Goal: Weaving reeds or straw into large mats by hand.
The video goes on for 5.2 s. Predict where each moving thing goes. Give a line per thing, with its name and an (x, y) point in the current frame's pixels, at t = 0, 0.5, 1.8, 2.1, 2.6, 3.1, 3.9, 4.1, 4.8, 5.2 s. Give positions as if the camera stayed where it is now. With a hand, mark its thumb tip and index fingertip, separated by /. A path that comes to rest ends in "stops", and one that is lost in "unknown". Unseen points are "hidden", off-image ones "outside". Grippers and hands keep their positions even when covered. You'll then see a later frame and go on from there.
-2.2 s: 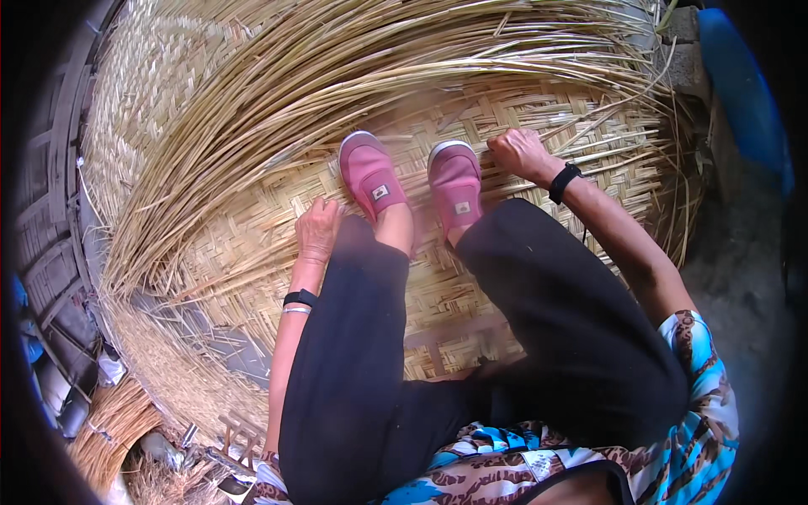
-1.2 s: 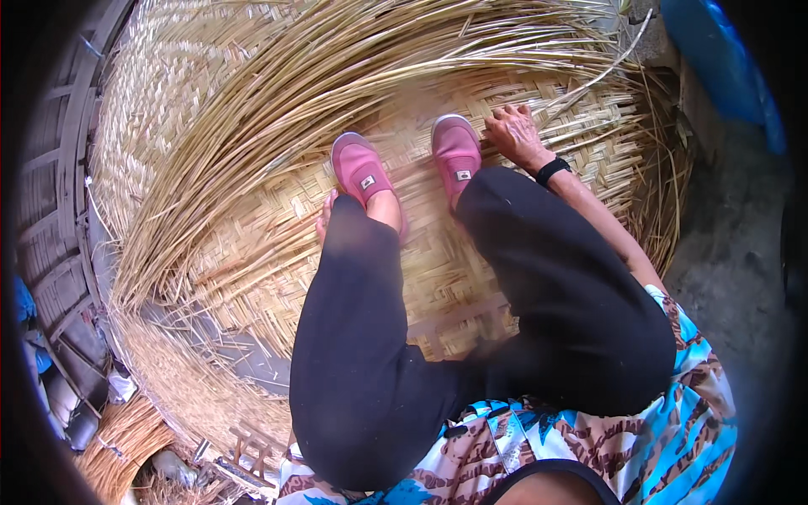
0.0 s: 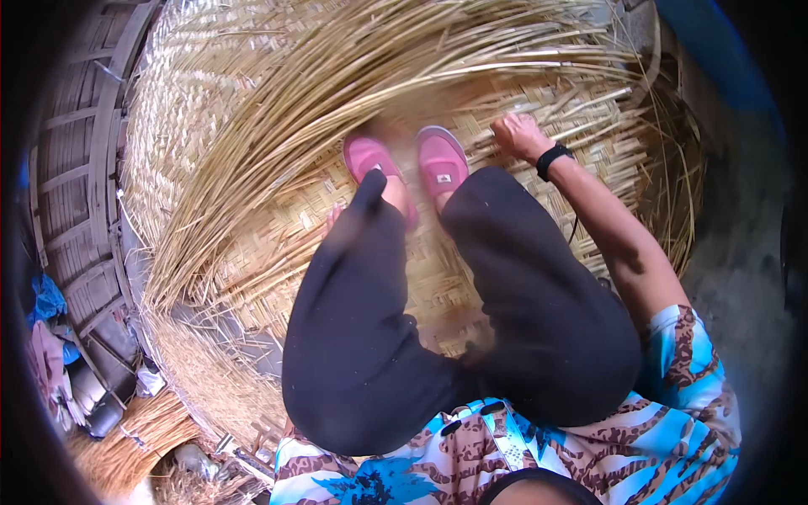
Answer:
long pale reed strip: (555, 116) (545, 117) (610, 107) stops
wide flattened reed strip: hidden hidden (485, 58) (494, 57) (498, 55) (481, 67) (430, 78) (463, 124) hidden outside
left hand: (386, 259)/(375, 240) (384, 255)/(372, 237) (300, 192)/(307, 184) (305, 194)/(314, 182) (307, 195)/(316, 184) (324, 187)/(335, 177) (253, 199)/(276, 174) (235, 198)/(265, 162) (202, 466)/(185, 461) outside
right hand: (497, 134)/(503, 135) (467, 160)/(468, 160) (468, 40)/(467, 44) (499, 51)/(493, 69) (513, 52)/(508, 43) (536, 64)/(536, 60) (730, 122)/(734, 102) unknown

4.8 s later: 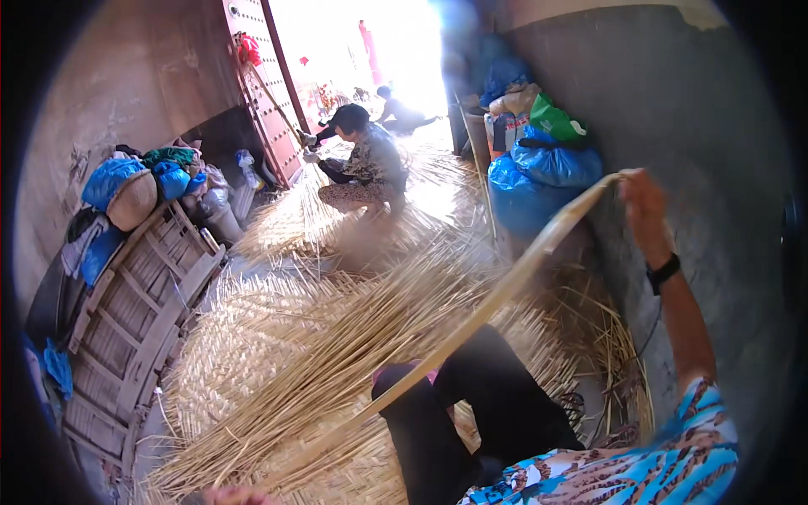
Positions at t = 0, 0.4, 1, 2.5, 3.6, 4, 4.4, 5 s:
metal scissors with dark handles: (571, 408) (571, 408) (571, 408) hidden (566, 404) (587, 378) (539, 296) (529, 272)
wide flattened reed strip: (486, 309) (381, 372) (372, 312) (447, 342) (451, 330) (456, 318) stops
right hand: (628, 181)/(622, 181) (471, 278)/(476, 278) (426, 289)/(431, 288) (414, 367)/(416, 369) (582, 421)/(581, 413) (599, 401)/(598, 388) (542, 297)/(547, 309) (532, 278)/(548, 290)

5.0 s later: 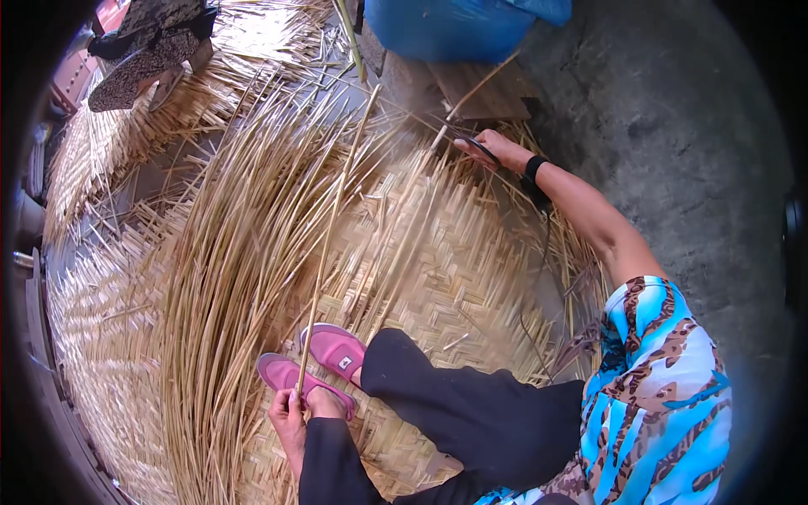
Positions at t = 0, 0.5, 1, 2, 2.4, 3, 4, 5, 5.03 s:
metal scissors with dark handles: (471, 144) (485, 180) (495, 199) (407, 238) (357, 98) (615, 60) (337, 53) (384, 150) (395, 162)
wide flattened reed strip: (331, 227) (331, 231) (309, 229) (327, 231) (230, 227) (207, 190) (250, 257) (223, 176) (228, 186)
left hand: (295, 391)/(301, 397) (297, 392)/(303, 396) (289, 392)/(295, 394) (284, 390)/(286, 391) (250, 401)/(255, 404) (231, 407)/(237, 408) (225, 429)/(231, 436) (218, 412)/(228, 418) (215, 410)/(227, 420)
right hand: (457, 146)/(480, 161) (480, 194)/(493, 201) (479, 199)/(492, 201) (407, 232)/(421, 258) (362, 90)/(361, 125) (604, 43)/(582, 71) (331, 49)/(342, 38) (382, 144)/(394, 133) (389, 159)/(401, 148)

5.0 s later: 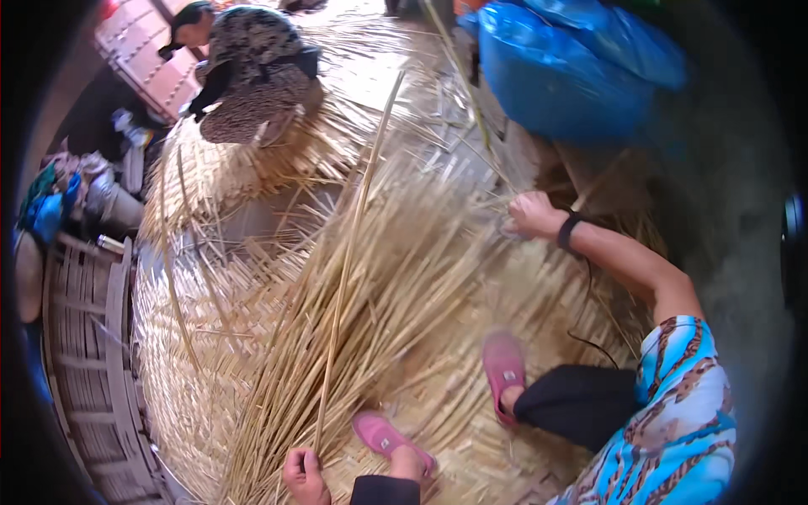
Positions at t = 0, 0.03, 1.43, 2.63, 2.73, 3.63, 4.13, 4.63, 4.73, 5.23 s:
metal scissors with dark handles: (508, 227) (517, 242) (591, 334) stops
wide flattened reed strip: (350, 246) (355, 257) (361, 292) (396, 344) (400, 342) (431, 280) (442, 334) (427, 323) (430, 325) (468, 347)
left hand: (310, 451)/(317, 457) (308, 449)/(316, 458) (339, 396)/(337, 401) (356, 407)/(357, 409) (351, 404)/(347, 404) (359, 434)/(359, 438) (355, 427)/(352, 428) (340, 419)/(339, 426) (342, 418)/(340, 425) (374, 443)/(370, 450)
right hand: (508, 228)/(520, 217) (514, 246)/(526, 234) (659, 339)/(664, 331) (389, 329)/(399, 338) (395, 322)/(403, 332) (402, 332)/(404, 334) (418, 355)/(421, 360) (392, 351)/(393, 353) (394, 352)/(395, 354) (436, 381)/(438, 391)

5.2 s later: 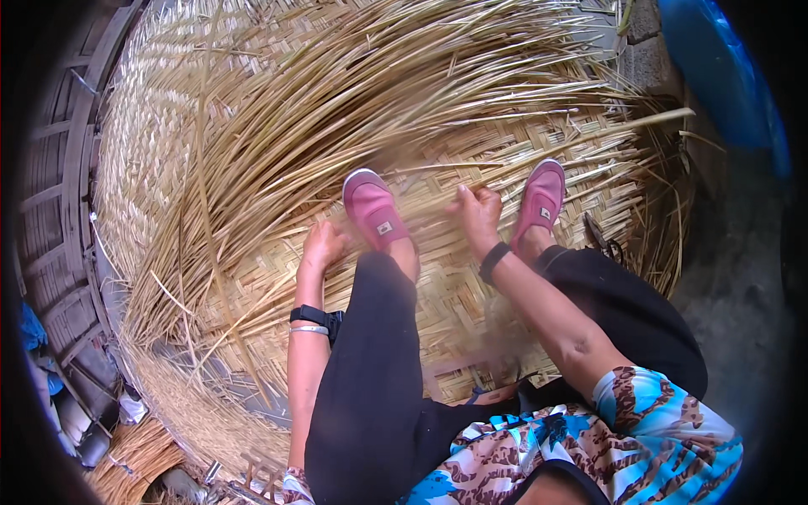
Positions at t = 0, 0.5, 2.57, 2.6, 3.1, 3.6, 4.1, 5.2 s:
thin tapered reed strip: hidden hidden hidden hidden (396, 137) (376, 136) (563, 242) hidden
left hand: (346, 231)/(337, 238) (352, 240)/(347, 243) (345, 238)/(335, 238) (343, 236)/(333, 237) (333, 217)/(329, 222) (325, 201)/(327, 205) (192, 262)/(200, 237) unknown
right hand: (461, 185)/(456, 197) (458, 186)/(458, 191) (421, 158)/(421, 148) (419, 157)/(418, 147) (409, 122)/(407, 118) (396, 109)/(399, 107) (743, 281)/(757, 286) unknown

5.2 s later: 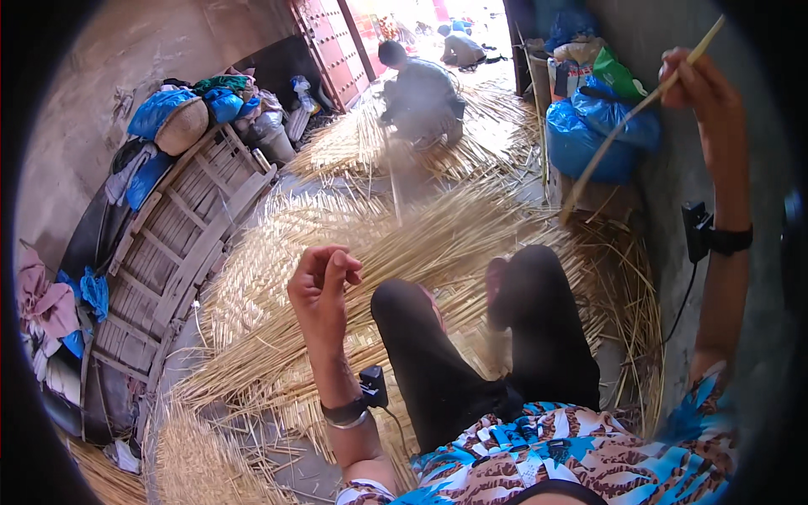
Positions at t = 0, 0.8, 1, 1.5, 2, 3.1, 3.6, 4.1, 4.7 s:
thin tapered reed strip: (625, 120) (427, 209) (437, 217) (471, 238) (459, 247) (460, 242) (471, 254) (457, 262) (465, 258)
left hand: (340, 252)/(345, 251) (373, 254)/(369, 252) (395, 280)/(395, 282) (411, 295)/(409, 296) (426, 297)/(428, 301) stops
right hand: (684, 65)/(665, 55) (416, 224)/(411, 228) (412, 262)/(410, 267) (439, 276)/(439, 284) (437, 281)/(436, 289) (437, 280)/(438, 285) (443, 288)/(447, 297) stops

